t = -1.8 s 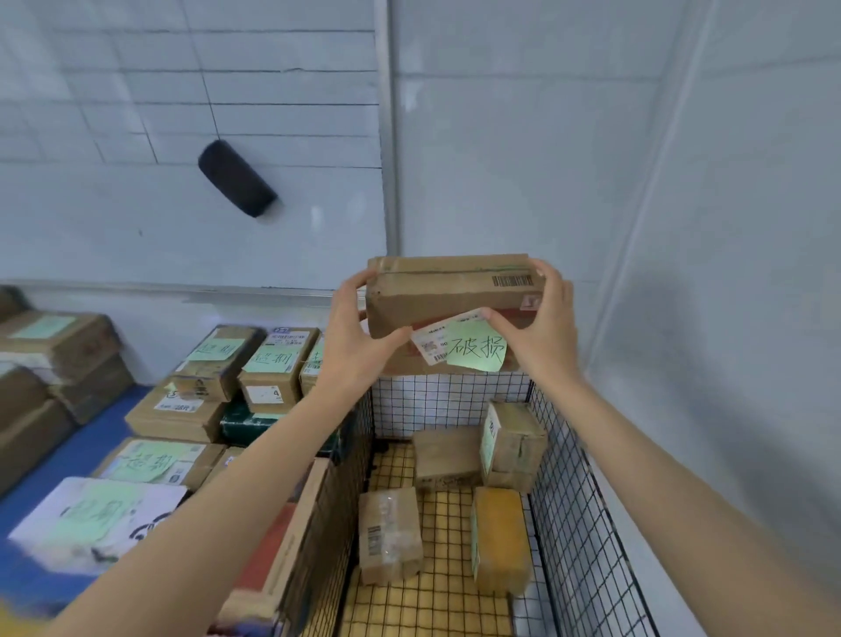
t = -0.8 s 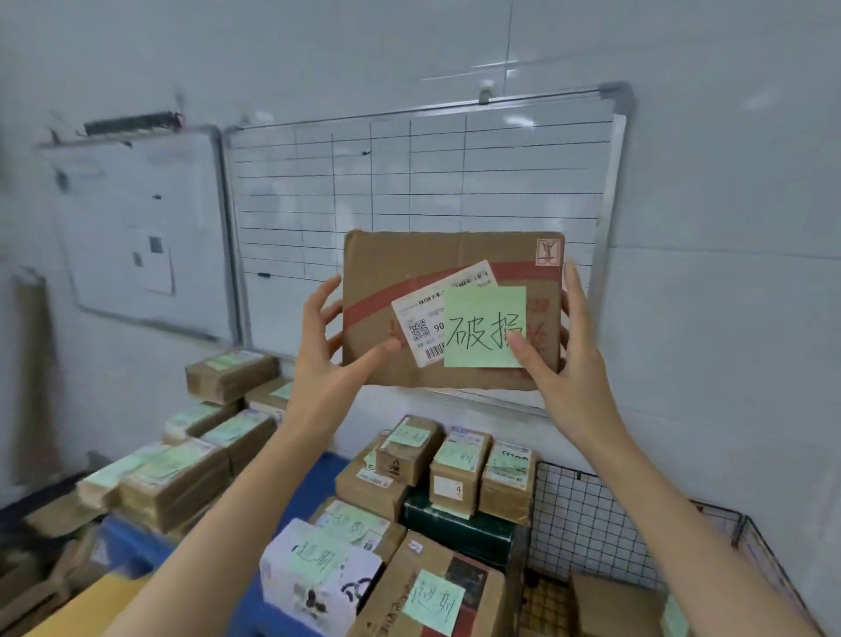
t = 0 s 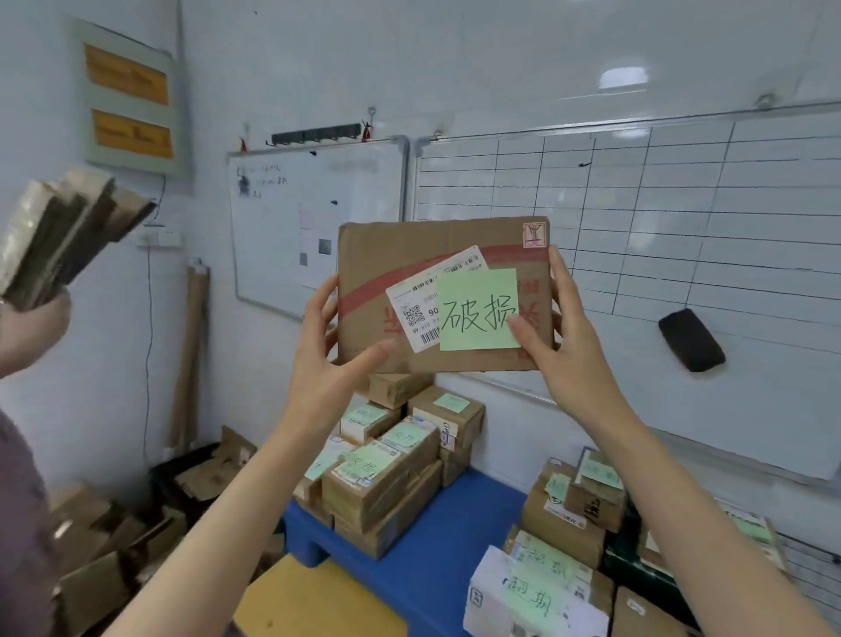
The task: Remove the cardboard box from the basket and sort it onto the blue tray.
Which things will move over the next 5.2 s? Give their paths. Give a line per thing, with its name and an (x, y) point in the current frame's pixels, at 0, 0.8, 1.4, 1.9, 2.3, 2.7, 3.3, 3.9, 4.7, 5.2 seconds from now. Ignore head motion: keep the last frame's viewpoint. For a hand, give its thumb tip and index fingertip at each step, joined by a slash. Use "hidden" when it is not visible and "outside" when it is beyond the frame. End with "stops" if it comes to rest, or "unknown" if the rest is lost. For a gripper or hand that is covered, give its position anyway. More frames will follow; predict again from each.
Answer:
flat cardboard box with red stripe: (444, 296) (449, 319) (465, 394) (458, 411) (453, 406) (453, 404) (461, 397) stops
left hand: (390, 342)/(341, 273) (405, 329)/(390, 296) (419, 369)/(416, 349) (408, 368)/(407, 356) (409, 371)/(406, 355) (413, 371)/(415, 353) (508, 384)/(518, 363) (777, 532)/(760, 476) outside outside
right hand: (510, 315)/(555, 244) (482, 322)/(502, 292) (483, 385)/(504, 372) (475, 400)/(496, 404) (457, 409)/(486, 397) (465, 399)/(492, 388) (566, 415)/(594, 388) outside outside outside

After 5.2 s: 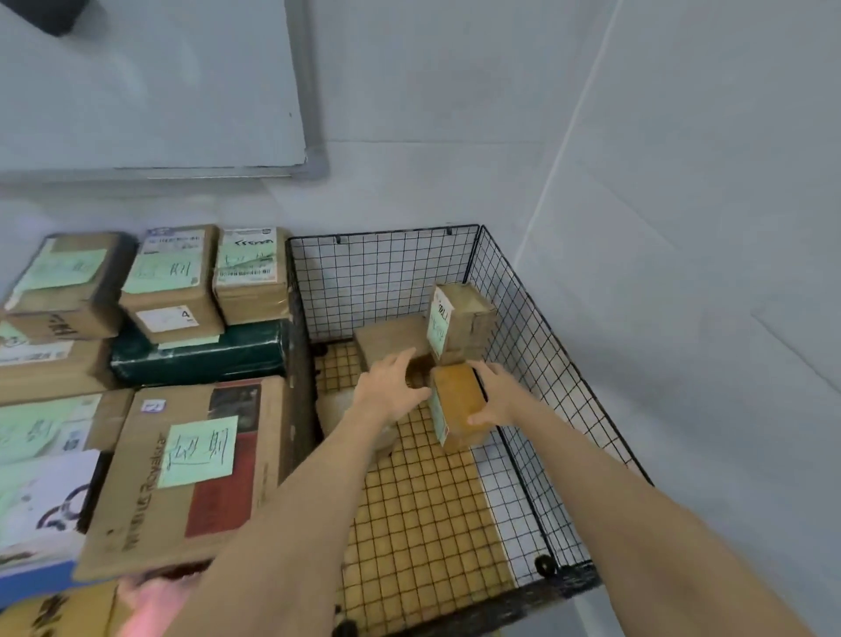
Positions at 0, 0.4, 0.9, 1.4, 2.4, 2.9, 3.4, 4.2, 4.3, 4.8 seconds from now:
small orange-taped box: (457, 405) (456, 401) (455, 403) (433, 368) outside outside outside hidden outside outside
left hand: (431, 387)/(413, 345) (451, 427)/(432, 379) (458, 439)/(432, 382) (438, 397)/(406, 336) (488, 39)/outside (463, 4)/outside (165, 199)/outside unknown
right hand: (465, 426)/(468, 359) (460, 442)/(463, 376) (464, 444)/(461, 378) (445, 402)/(440, 338) (512, 2)/outside outside (225, 129)/outside outside outside outside

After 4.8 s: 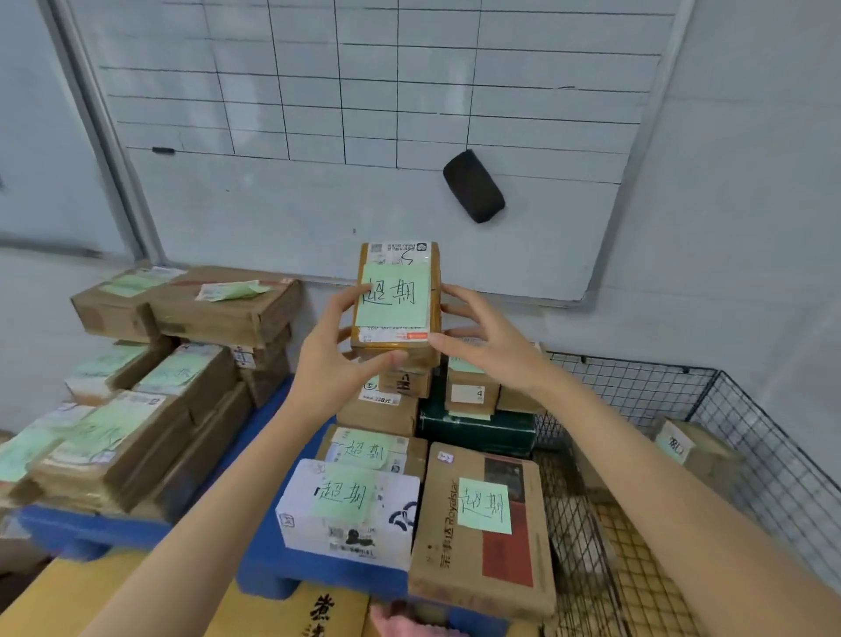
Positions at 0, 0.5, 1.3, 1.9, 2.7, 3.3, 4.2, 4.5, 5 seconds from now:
small orange-taped box: (397, 302) (480, 438) (529, 457) stops
small brown box marked 1786: (696, 454) (696, 454) (696, 454) (696, 454) (711, 459) (690, 457) (676, 456) (681, 434) (725, 343)
left hand: (404, 353)/(371, 287) (486, 477)/(463, 414) (540, 487)/(509, 433) (591, 419)/(565, 371) (689, 444)/(656, 406) (664, 469)/(640, 432) (674, 488)/(657, 446) (681, 465)/(655, 418) (722, 356)/(690, 326)
right hand: (424, 337)/(437, 283) (520, 396)/(531, 344) (590, 419)/(601, 376) (651, 441)/(652, 405) (697, 470)/(712, 431) (705, 480)/(703, 452) (677, 488)/(688, 445) (682, 457)/(692, 418) (730, 359)/(749, 331)

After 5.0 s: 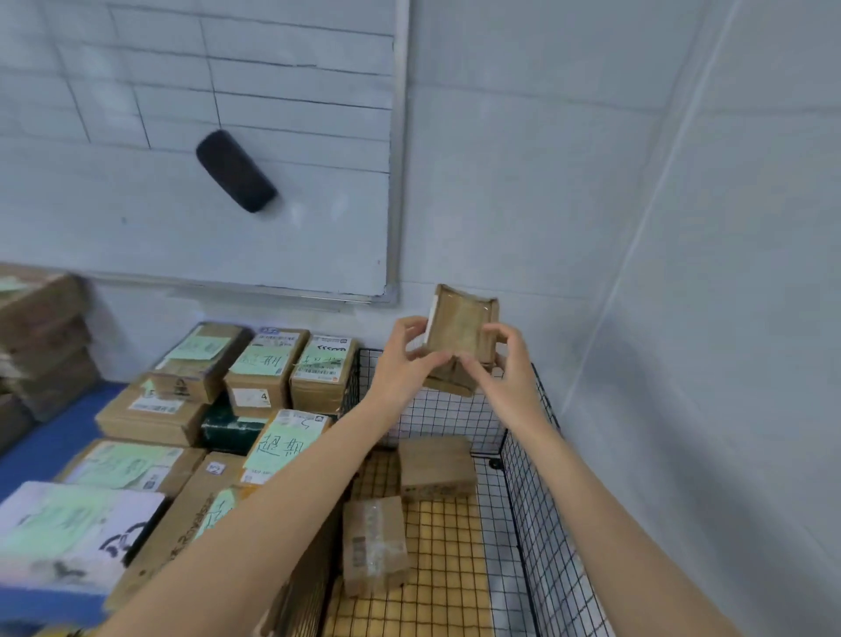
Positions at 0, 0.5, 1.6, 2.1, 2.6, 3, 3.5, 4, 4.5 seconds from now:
small brown box marked 1786: (460, 338) (454, 267) (450, 263) (323, 291) outside outside outside (45, 442) (180, 451)
left hand: (449, 351)/(431, 321) (437, 296)/(420, 250) (427, 307)/(380, 224) (326, 361)/(270, 278) outside outside outside (22, 477)/(17, 405) (160, 470)/(163, 417)
right hand: (456, 354)/(479, 325) (459, 292)/(502, 248) (467, 322)/(495, 288) (369, 357)/(394, 259) (17, 377)/(118, 259) outside outside (91, 398)/(127, 330) (228, 405)/(256, 347)

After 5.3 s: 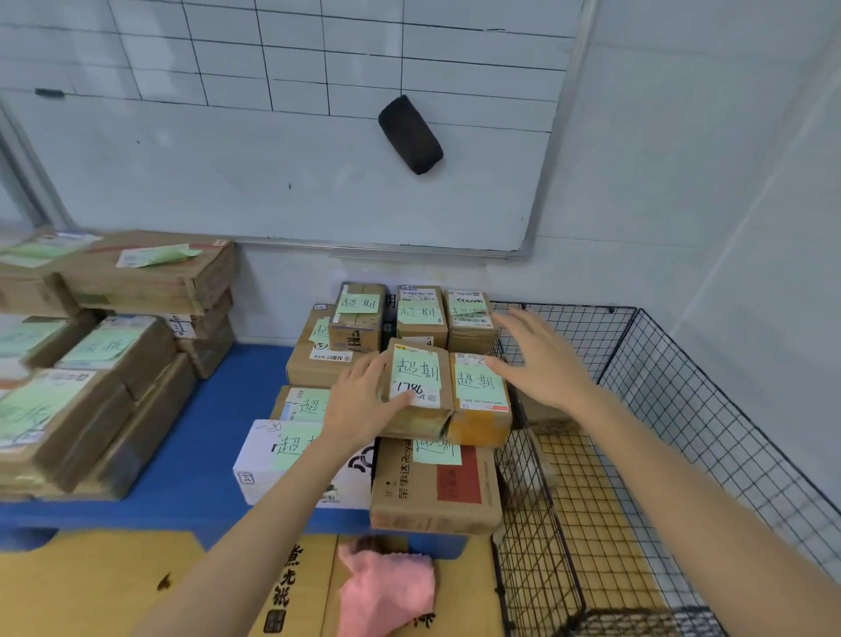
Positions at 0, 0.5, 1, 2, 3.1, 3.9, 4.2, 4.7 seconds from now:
small brown box with clear tape and barcode: (535, 462) (535, 462) (535, 462) (530, 456) (559, 432) (648, 250) (690, 208) (737, 204)
left hand: (414, 386)/(391, 346) (473, 379)/(448, 330) (635, 367)/(602, 325) (548, 491)/(518, 456) (574, 468)/(531, 421) (639, 290)/(619, 226) (673, 254)/(643, 177) (733, 236)/(694, 162)
right hand: (486, 356)/(496, 305) (553, 375)/(564, 327) (620, 402)/(621, 364) (567, 476)/(556, 440) (568, 462)/(566, 411) (640, 292)/(654, 246) (675, 258)/(719, 191) (727, 242)/(743, 174)

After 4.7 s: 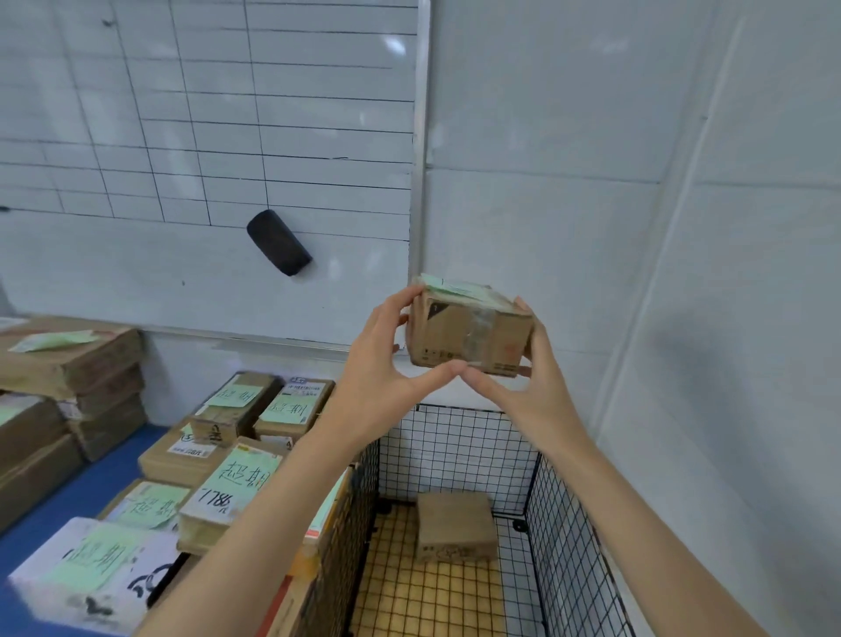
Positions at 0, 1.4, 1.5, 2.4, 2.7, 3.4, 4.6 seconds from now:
small brown box with clear tape and barcode: (469, 328) (282, 371) (221, 384) outside outside outside (118, 488)
left hand: (463, 363)/(427, 284) (267, 423)/(219, 336) (219, 437)/(165, 335) outside outside outside (97, 507)/(111, 449)
right hand: (458, 369)/(510, 294) (333, 404)/(371, 320) (291, 412)/(330, 323) outside outside (65, 384)/(99, 342) (167, 447)/(197, 410)

